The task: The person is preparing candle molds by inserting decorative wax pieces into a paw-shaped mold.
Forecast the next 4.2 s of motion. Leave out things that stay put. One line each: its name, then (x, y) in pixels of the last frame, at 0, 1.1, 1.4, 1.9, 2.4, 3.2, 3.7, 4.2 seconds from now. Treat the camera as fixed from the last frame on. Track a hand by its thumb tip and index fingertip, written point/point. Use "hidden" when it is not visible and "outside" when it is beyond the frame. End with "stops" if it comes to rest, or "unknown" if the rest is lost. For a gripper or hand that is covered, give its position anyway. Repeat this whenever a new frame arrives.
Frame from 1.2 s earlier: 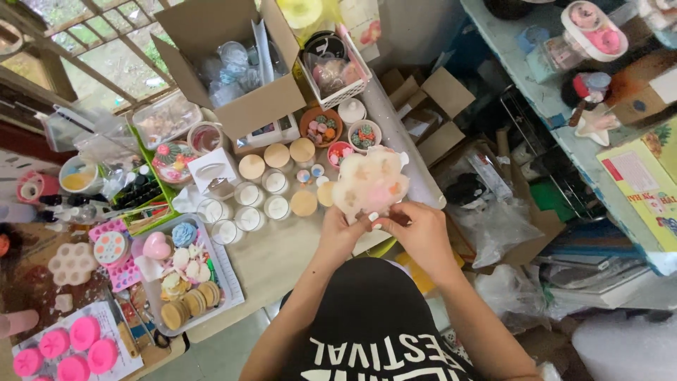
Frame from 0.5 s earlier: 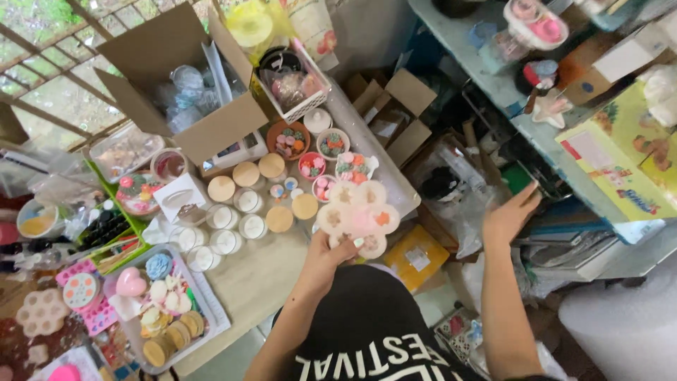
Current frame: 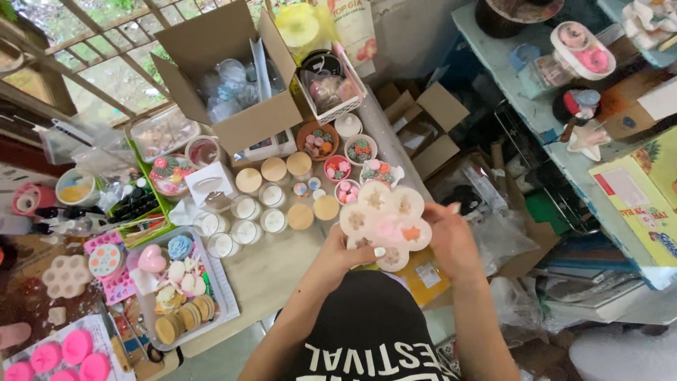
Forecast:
translucent flower-shaped silicone mold: (385, 225) (368, 220) (363, 226) (358, 231) (362, 206) (367, 204) (416, 186) (513, 169)
small pink wax flower: (387, 229) (369, 230) (363, 230) (359, 237) (363, 220) (366, 212) (415, 189) (527, 174)
left hand: (378, 251)/(379, 223) (361, 226)/(359, 214) (353, 222)/(357, 212) (335, 226)/(359, 205) (361, 228)/(354, 207) (353, 222)/(357, 197) (399, 183)/(408, 179) (501, 162)/(511, 165)
right hand: (439, 203)/(419, 204) (373, 230)/(372, 205) (373, 228)/(372, 206) (375, 231)/(368, 200) (374, 222)/(379, 201) (386, 207)/(376, 195) (427, 199)/(469, 168) (516, 189)/(534, 164)

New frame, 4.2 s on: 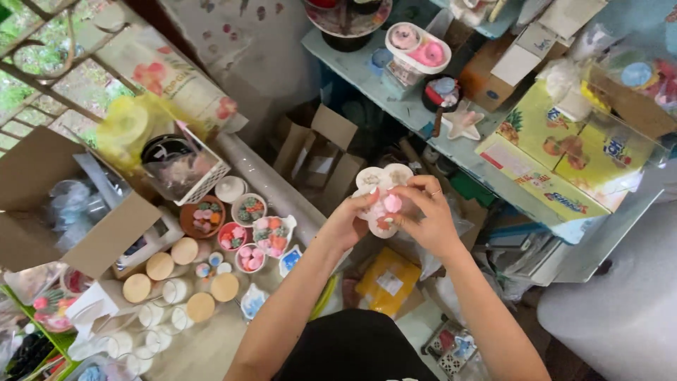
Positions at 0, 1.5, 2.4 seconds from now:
translucent flower-shaped silicone mold: (384, 198) (201, 219) (444, 167)
small pink wax flower: (392, 203) (338, 217) hidden
left hand: (373, 192)/(388, 189) (185, 233)/(195, 219) (340, 153)/(362, 157)
right hand: (389, 220)/(394, 192) (338, 224)/(334, 210) (444, 189)/(455, 178)

